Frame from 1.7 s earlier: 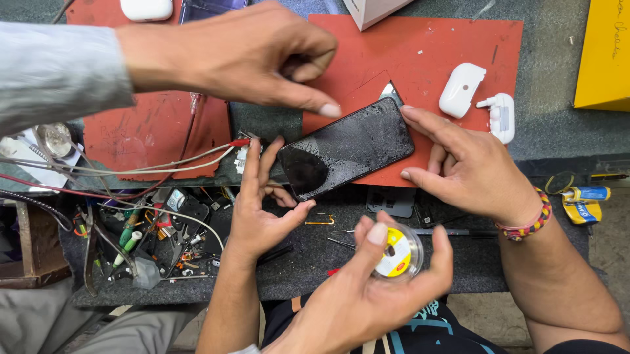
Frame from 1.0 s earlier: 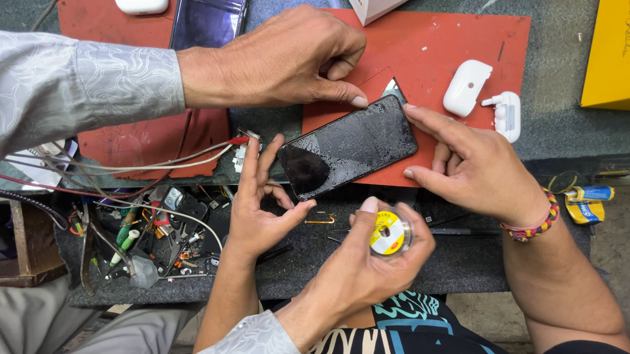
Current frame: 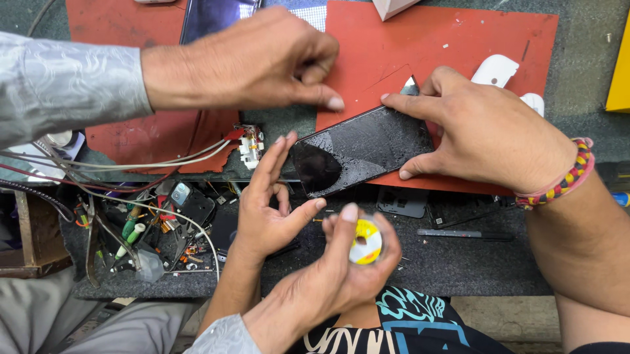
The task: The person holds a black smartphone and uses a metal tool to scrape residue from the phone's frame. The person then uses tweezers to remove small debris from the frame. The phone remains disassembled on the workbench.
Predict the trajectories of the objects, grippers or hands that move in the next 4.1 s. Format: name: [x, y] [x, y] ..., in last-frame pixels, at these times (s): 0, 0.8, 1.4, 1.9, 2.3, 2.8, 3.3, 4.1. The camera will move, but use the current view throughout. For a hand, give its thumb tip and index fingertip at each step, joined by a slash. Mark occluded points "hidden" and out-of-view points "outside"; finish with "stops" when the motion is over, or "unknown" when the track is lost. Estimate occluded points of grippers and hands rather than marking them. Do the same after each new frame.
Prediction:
left hand: [320, 206]/[279, 135] [320, 204]/[282, 135] [319, 203]/[282, 133] [313, 202]/[266, 131] [314, 201]/[265, 127] [319, 200]/[274, 129] stops
right hand: [404, 176]/[388, 100] [388, 185]/[371, 104] [376, 184]/[355, 116] [374, 184]/[356, 116] stops

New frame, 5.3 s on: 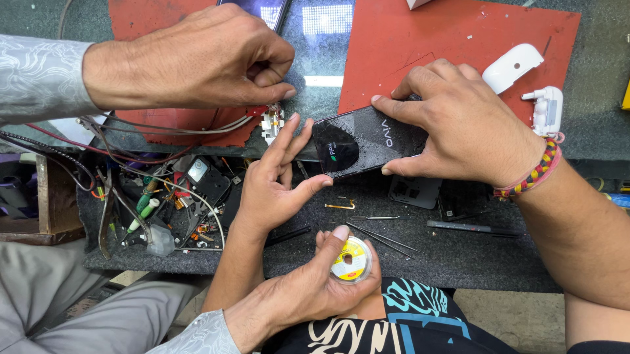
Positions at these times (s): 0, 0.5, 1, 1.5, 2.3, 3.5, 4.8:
left hand: [329, 185]/[292, 112] [329, 185]/[292, 113] [326, 185]/[286, 112] [322, 185]/[284, 116] [247, 301]/[306, 229] [321, 186]/[290, 124] [322, 182]/[264, 110]
right hand: [389, 171]/[377, 103] [390, 171]/[377, 102] [413, 181]/[388, 98] [415, 168]/[402, 98] [415, 168]/[397, 107] stops

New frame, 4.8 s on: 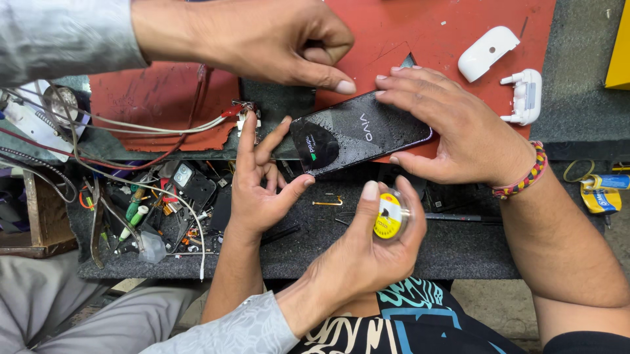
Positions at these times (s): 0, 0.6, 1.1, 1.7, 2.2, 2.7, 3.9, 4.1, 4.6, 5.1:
right hand: [398, 160]/[380, 96] [398, 158]/[406, 117] [399, 159]/[405, 122] [399, 158]/[405, 126] [397, 159]/[406, 125] [399, 158]/[412, 129] [399, 158]/[415, 136] [405, 155]/[406, 125] [447, 140]/[446, 133] [447, 145]/[441, 137]

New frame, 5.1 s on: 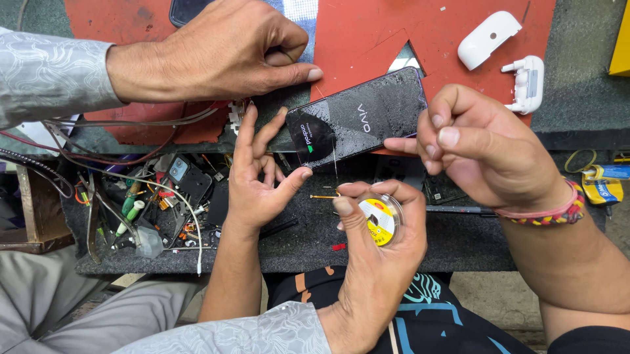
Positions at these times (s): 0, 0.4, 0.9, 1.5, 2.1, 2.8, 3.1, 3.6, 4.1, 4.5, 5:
left hand: [307, 172]/[247, 106] [307, 174]/[248, 105] [307, 175]/[250, 106] [307, 174]/[251, 107] [306, 176]/[271, 115] [312, 177]/[290, 127] [310, 176]/[288, 137] [310, 177]/[291, 138] stops
right hand: [446, 136]/[440, 128] [456, 129]/[449, 125] [460, 119]/[461, 124] [424, 139]/[422, 97] [395, 156]/[381, 90] [379, 163]/[363, 87] stops

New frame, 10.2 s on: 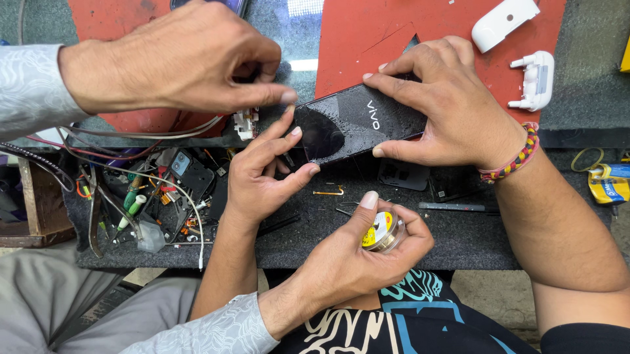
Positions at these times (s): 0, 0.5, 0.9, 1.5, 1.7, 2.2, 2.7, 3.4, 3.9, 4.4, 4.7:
left hand: [314, 172]/[300, 133] [315, 172]/[299, 133] [315, 172]/[300, 133] [314, 170]/[301, 132] [315, 169]/[301, 132] [314, 170]/[301, 132] [318, 170]/[304, 130] [321, 168]/[305, 128] [324, 165]/[309, 126] [325, 163]/[309, 125] [321, 164]/[304, 120]

